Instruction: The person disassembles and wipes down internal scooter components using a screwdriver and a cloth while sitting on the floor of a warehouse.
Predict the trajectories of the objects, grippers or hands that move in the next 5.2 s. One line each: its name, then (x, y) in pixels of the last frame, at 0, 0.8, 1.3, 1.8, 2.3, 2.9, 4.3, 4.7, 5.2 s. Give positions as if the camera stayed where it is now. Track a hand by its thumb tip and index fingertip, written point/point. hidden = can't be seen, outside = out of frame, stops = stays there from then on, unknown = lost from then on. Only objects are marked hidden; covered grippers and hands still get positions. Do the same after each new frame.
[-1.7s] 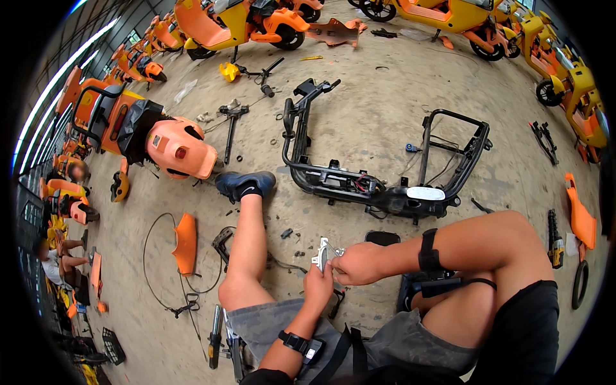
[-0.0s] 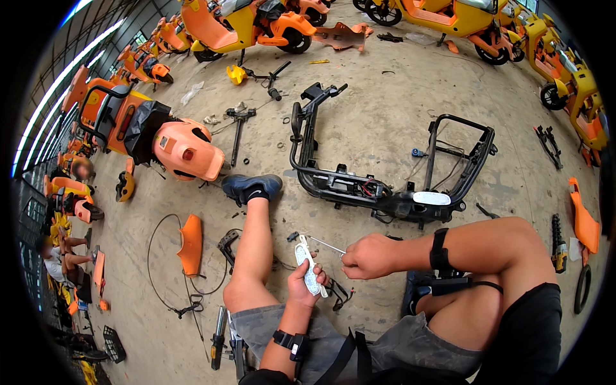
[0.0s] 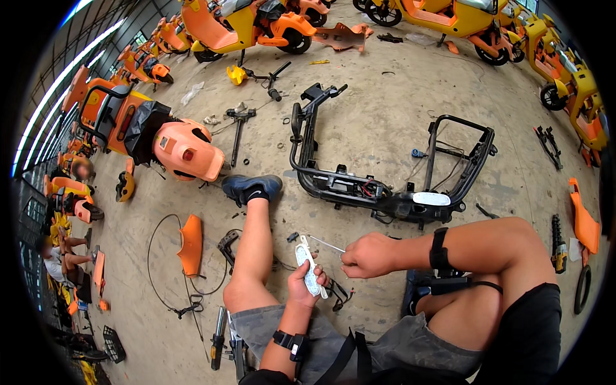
white oval lamp housing with wire: (308, 267) (309, 275) (335, 288) (334, 277) (326, 272) (319, 271) (327, 267) (323, 267) (313, 261)
long screwdriver: (339, 250) (350, 256) (350, 262) (350, 252) (347, 245) (355, 244) (374, 229) (380, 222) (375, 221)
left hand: (304, 261)/(314, 254) (314, 270)/(321, 267) (344, 287)/(348, 285) (343, 276)/(345, 274) (331, 267)/(334, 264) (322, 264)/(328, 259) (327, 260)/(332, 261) (325, 263)/(330, 262) (312, 256)/(316, 251)
right hand: (348, 271)/(356, 266) (366, 274)/(372, 267) (366, 276)/(372, 269) (366, 269)/(367, 263) (359, 262)/(362, 256) (376, 257)/(374, 254) (391, 250)/(388, 248) (391, 248)/(385, 246) (382, 240)/(378, 239)

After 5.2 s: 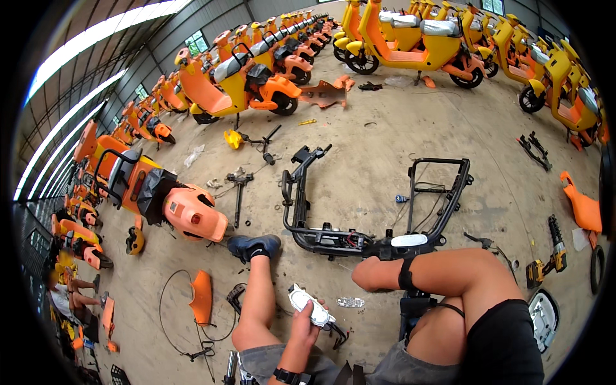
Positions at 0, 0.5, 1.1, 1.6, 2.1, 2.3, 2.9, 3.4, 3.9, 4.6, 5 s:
white oval lamp housing with wire: (310, 306) (223, 251) (245, 224) (247, 240) (167, 187) (102, 227) (212, 321) (256, 336) (257, 333) (244, 336) (254, 339)
long screwdriver: (362, 267) (357, 267) (354, 271) (346, 283) (386, 299) (368, 309) (346, 311) (368, 305) (391, 297) (376, 305) (400, 299)
left hand: (309, 301)/(312, 298) (216, 240)/(230, 232) (249, 215)/(250, 206) (245, 237)/(245, 234) (168, 191)/(173, 191) (98, 220)/(106, 217) (202, 319)/(207, 316) (253, 333)/(249, 335) (249, 334)/(241, 339) (238, 337)/(240, 335) (262, 353)/(257, 355)
right hand: (370, 282)/(368, 282) (378, 280)/(374, 279) (373, 270)/(369, 269) (330, 295)/(331, 281) (372, 312)/(368, 304) (370, 318)/(365, 312) (358, 330)/(356, 325) (454, 326)/(454, 313) (409, 314)/(408, 307) (392, 322)/(395, 319) (417, 308)/(419, 306)

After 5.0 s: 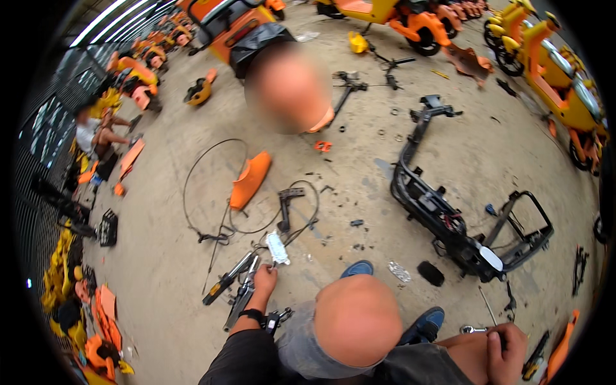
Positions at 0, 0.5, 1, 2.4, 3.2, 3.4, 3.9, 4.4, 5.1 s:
white oval lamp housing with wire: (277, 248) (278, 249) (289, 261) (297, 259) stops
long screwdriver: (494, 321) (490, 306) (509, 301) (457, 305) (456, 293) stops
left hand: (277, 268)/(270, 267) (281, 254)/(275, 255) (287, 272)/(284, 269) (364, 266)/(368, 261) (363, 272)/(367, 268) stops
right hand: (496, 335)/(495, 334) (491, 323)/(491, 322) (490, 327)/(493, 325) (455, 319)/(458, 318) (379, 304)/(378, 301) (380, 306)/(379, 303) (383, 304)/(383, 300) (436, 272)/(437, 271) (420, 274)/(421, 271)

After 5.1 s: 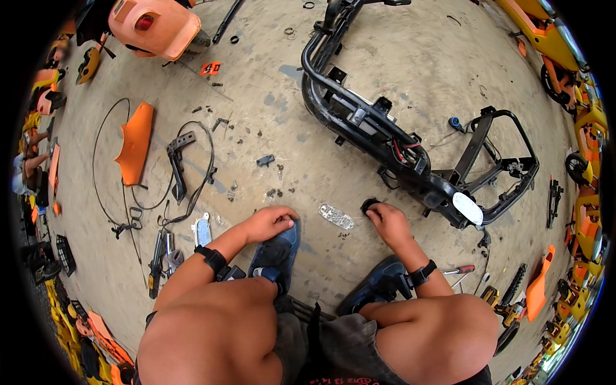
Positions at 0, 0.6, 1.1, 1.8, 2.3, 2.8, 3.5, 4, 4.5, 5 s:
right hand: (368, 217)/(368, 212) (335, 251)/(336, 247) (338, 247)/(342, 241) (342, 245)/(342, 241) (379, 215)/(382, 212) (367, 211)/(369, 207) (345, 246)/(348, 235) (346, 242)/(343, 235) (354, 242)/(353, 237) (358, 235)/(360, 231)

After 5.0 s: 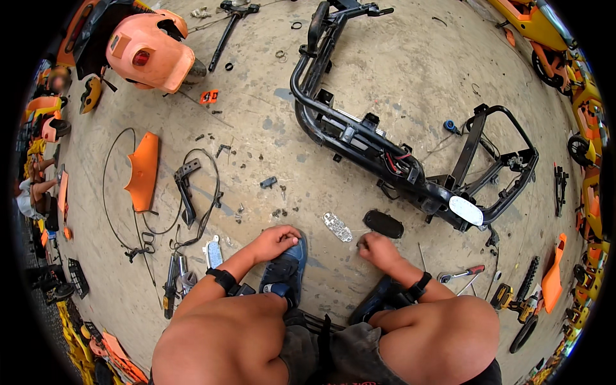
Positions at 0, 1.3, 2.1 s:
right hand: (364, 247)/(365, 243) (360, 251)/(361, 246) (385, 230)/(385, 224)

